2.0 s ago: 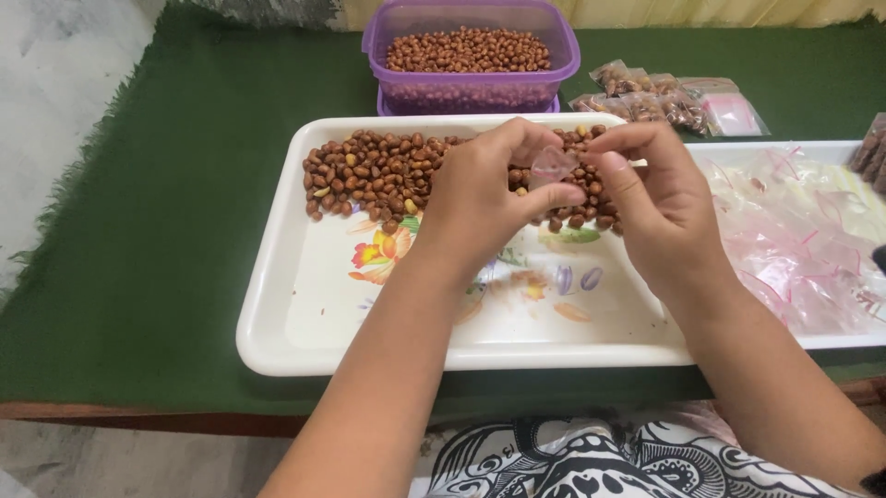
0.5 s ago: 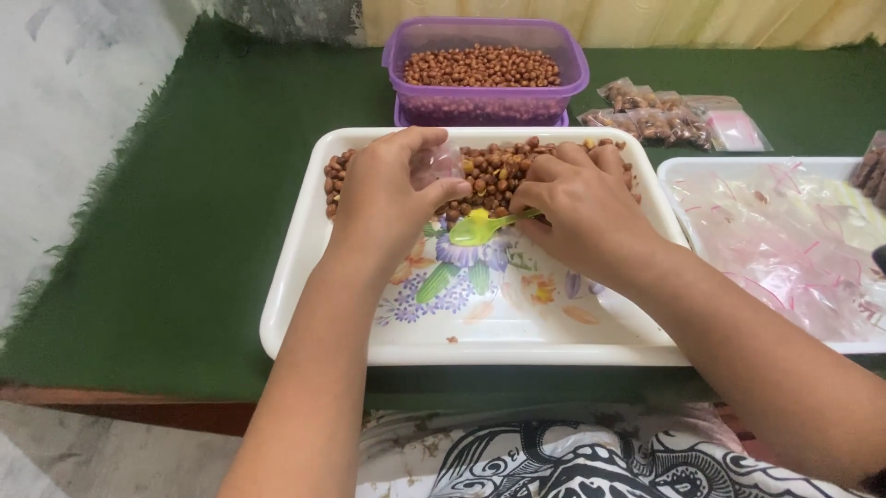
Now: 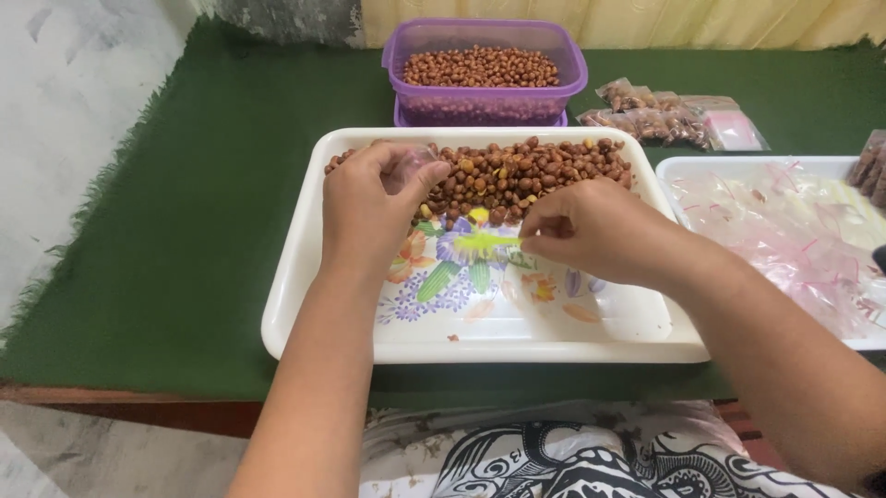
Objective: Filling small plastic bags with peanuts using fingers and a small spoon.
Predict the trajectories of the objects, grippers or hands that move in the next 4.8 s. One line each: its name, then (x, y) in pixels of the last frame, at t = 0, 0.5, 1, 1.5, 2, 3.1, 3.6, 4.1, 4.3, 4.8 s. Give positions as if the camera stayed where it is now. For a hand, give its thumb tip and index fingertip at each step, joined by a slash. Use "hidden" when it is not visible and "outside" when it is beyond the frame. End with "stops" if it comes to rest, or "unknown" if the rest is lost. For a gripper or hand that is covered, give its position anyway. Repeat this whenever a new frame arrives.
small clear plastic zip bag: (411, 167) (422, 172) (433, 182) (434, 183) (416, 165) (436, 178) (397, 159) (416, 160) (419, 167) (434, 173)
small lime-green plastic spoon: (496, 242) (489, 217) (506, 183) (489, 150) (507, 211) (496, 154) (503, 213) (489, 211) (501, 185) (489, 150)
left hand: (447, 170)/(419, 159) (451, 179)/(429, 156) (468, 204)/(439, 165) (470, 196)/(441, 163) (450, 172)/(417, 151) (469, 202)/(447, 152) (431, 163)/(380, 131) (455, 173)/(418, 146) (456, 178)/(413, 135) (465, 192)/(432, 139)
right hand: (543, 251)/(533, 248) (509, 228)/(504, 223) (542, 204)/(534, 196) (526, 152)/(523, 149) (536, 217)/(536, 211) (528, 161)/(521, 160) (530, 217)/(530, 211) (514, 217)/(513, 215) (531, 193)/(529, 197) (521, 151)/(520, 152)

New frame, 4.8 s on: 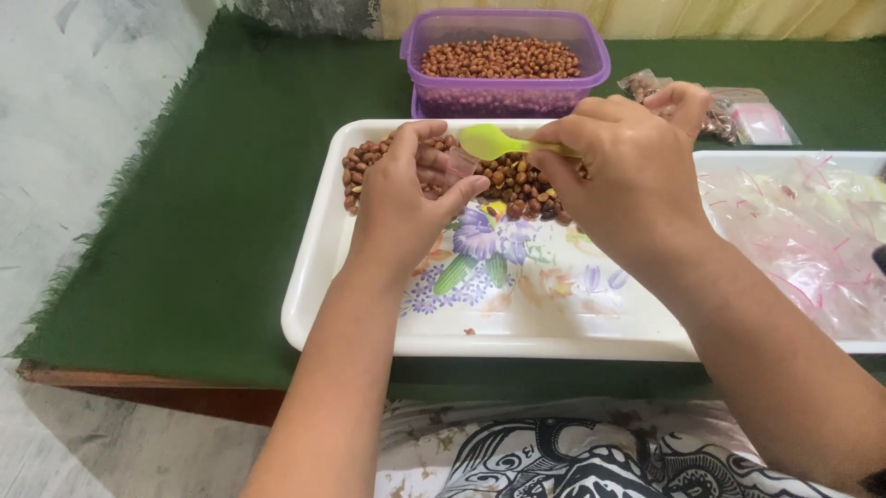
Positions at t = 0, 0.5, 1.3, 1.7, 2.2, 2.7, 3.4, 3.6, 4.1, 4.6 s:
small clear plastic zip bag: (448, 167) (413, 148) (430, 155) (441, 161) (412, 151) (404, 147) (449, 168) (446, 165) (410, 141) (407, 147)
small lime-green plastic spoon: (507, 144) (484, 224) (518, 151) (512, 135) (481, 213) (480, 205) (509, 145) (513, 139) (497, 198) (473, 212)
left hand: (480, 187)/(447, 132) (447, 141)/(390, 111) (471, 160)/(418, 121) (472, 170)/(425, 124) (446, 146)/(389, 114) (436, 143)/(381, 112) (481, 182)/(443, 126) (475, 179)/(437, 123) (444, 142)/(386, 101) (442, 139)/(386, 107)
right hand: (540, 145)/(538, 146) (513, 221)/(512, 221) (550, 156)/(547, 162) (537, 142)/(543, 144) (508, 222)/(508, 221) (506, 216)/(501, 214) (535, 155)/(539, 154) (537, 150)/(545, 152) (514, 202)/(529, 218) (495, 224)/(495, 222)

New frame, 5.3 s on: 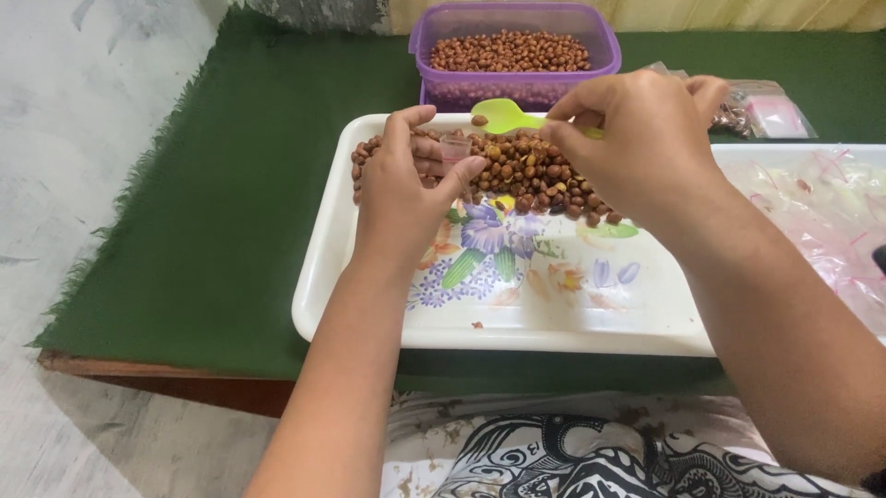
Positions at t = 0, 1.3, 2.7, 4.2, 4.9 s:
small clear plastic zip bag: (451, 155) (421, 146) (420, 148) (444, 157) (410, 142)
small lime-green plastic spoon: (521, 120) (495, 196) (519, 203) (505, 134) (477, 208)
left hand: (480, 164)/(433, 113) (455, 139)/(399, 106) (448, 147)/(400, 106) (475, 172)/(435, 118) (440, 144)/(391, 104)
right hand: (547, 125)/(554, 127) (519, 204)/(513, 206) (544, 193)/(549, 207) (535, 127)/(536, 140) (499, 209)/(509, 222)

